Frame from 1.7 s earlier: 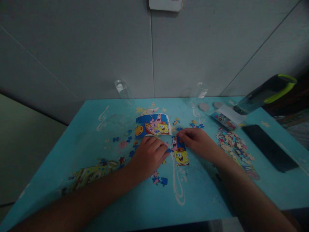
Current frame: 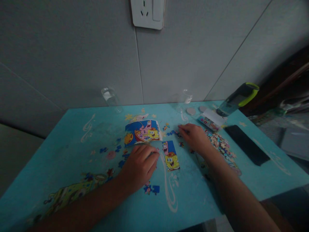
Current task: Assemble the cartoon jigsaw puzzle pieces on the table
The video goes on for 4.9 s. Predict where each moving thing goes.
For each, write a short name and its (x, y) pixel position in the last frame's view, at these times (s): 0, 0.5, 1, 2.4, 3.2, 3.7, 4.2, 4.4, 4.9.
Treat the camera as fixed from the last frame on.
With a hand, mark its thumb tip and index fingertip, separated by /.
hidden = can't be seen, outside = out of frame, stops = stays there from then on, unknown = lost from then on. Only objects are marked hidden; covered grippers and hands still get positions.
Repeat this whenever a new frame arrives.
left hand: (156, 158)/(160, 157) (156, 160)/(160, 159) (158, 160)/(161, 157) (161, 167)/(165, 161) (160, 167)/(165, 160) (160, 167)/(161, 166) (160, 168)/(160, 167) (161, 175)/(155, 172) (120, 158)/(129, 164)
right hand: (181, 129)/(178, 129) (190, 130)/(188, 128) (184, 132)/(185, 132) (170, 143)/(166, 145) (169, 144)/(166, 146) (169, 144)/(166, 146) (169, 143)/(167, 146) (170, 142)/(168, 146) (170, 137)/(167, 138)

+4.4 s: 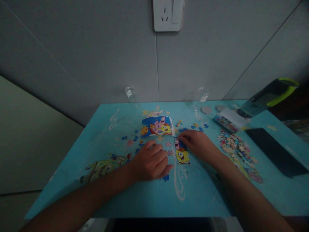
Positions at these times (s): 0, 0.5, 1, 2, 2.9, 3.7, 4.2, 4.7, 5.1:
left hand: (171, 165)/(166, 161) (138, 144)/(144, 151) (116, 125)/(126, 136) (140, 152)/(138, 156) (117, 127)/(118, 132) (131, 140)/(134, 135) (133, 141)/(135, 138) (119, 132)/(123, 130) (115, 131)/(120, 129)
right hand: (181, 138)/(180, 141) (182, 133)/(179, 134) (163, 169)/(160, 166) (155, 167)/(152, 166) (160, 168)/(154, 166) (159, 168)/(154, 167) (158, 170)/(154, 169) (158, 170)/(153, 168) (163, 149)/(154, 141)

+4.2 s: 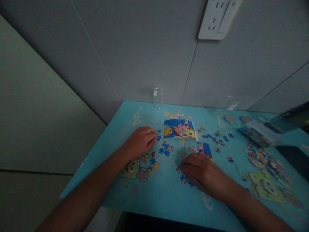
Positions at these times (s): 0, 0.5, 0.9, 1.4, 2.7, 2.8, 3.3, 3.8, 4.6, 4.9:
left hand: (157, 140)/(158, 138) (143, 129)/(146, 128) (139, 128)/(143, 127) (146, 132)/(149, 132) (157, 141)/(160, 137) (157, 141)/(160, 137) (157, 140)/(161, 137) (157, 140)/(161, 139) (158, 141)/(161, 140) (159, 142)/(163, 140)
right hand: (185, 173)/(179, 171) (185, 173)/(178, 170) (189, 153)/(181, 143) (179, 133)/(176, 127) (180, 134)/(175, 124) (182, 138)/(175, 130) (226, 128)/(224, 126) (216, 134)/(212, 132) (194, 149)/(191, 149) (194, 149)/(190, 148)

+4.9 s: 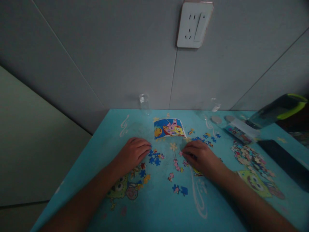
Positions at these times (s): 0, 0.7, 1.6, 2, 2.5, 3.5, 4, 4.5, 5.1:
left hand: (149, 152)/(153, 149) (149, 151)/(154, 144) (147, 150)/(149, 145) stops
right hand: (185, 155)/(181, 154) (185, 155)/(182, 153) (192, 146)/(188, 145) (214, 142)/(213, 141) (206, 145)/(205, 140) (218, 142)/(214, 141) (211, 147)/(211, 147) (209, 152)/(209, 150) (208, 154)/(206, 151)

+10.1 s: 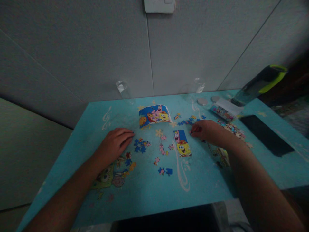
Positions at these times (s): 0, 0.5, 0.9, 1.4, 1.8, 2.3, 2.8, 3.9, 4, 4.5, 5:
left hand: (132, 139)/(136, 135) (132, 139)/(136, 135) (132, 140)/(135, 136) (132, 140)/(135, 136) (132, 139)/(135, 135) (133, 139)/(135, 135) (134, 141)/(137, 135) (172, 148)/(172, 145) (172, 147)/(171, 145) (175, 146)/(173, 143) (171, 154)/(172, 147)
right hand: (193, 134)/(193, 133) (193, 134)/(193, 133) (193, 134)/(193, 133) (193, 134)/(193, 133) (192, 134)/(192, 132) (192, 132)/(191, 132) (190, 131)/(187, 127) (188, 130)/(184, 127) (187, 129)/(184, 127) (188, 130)/(184, 127) (188, 130)/(186, 129)

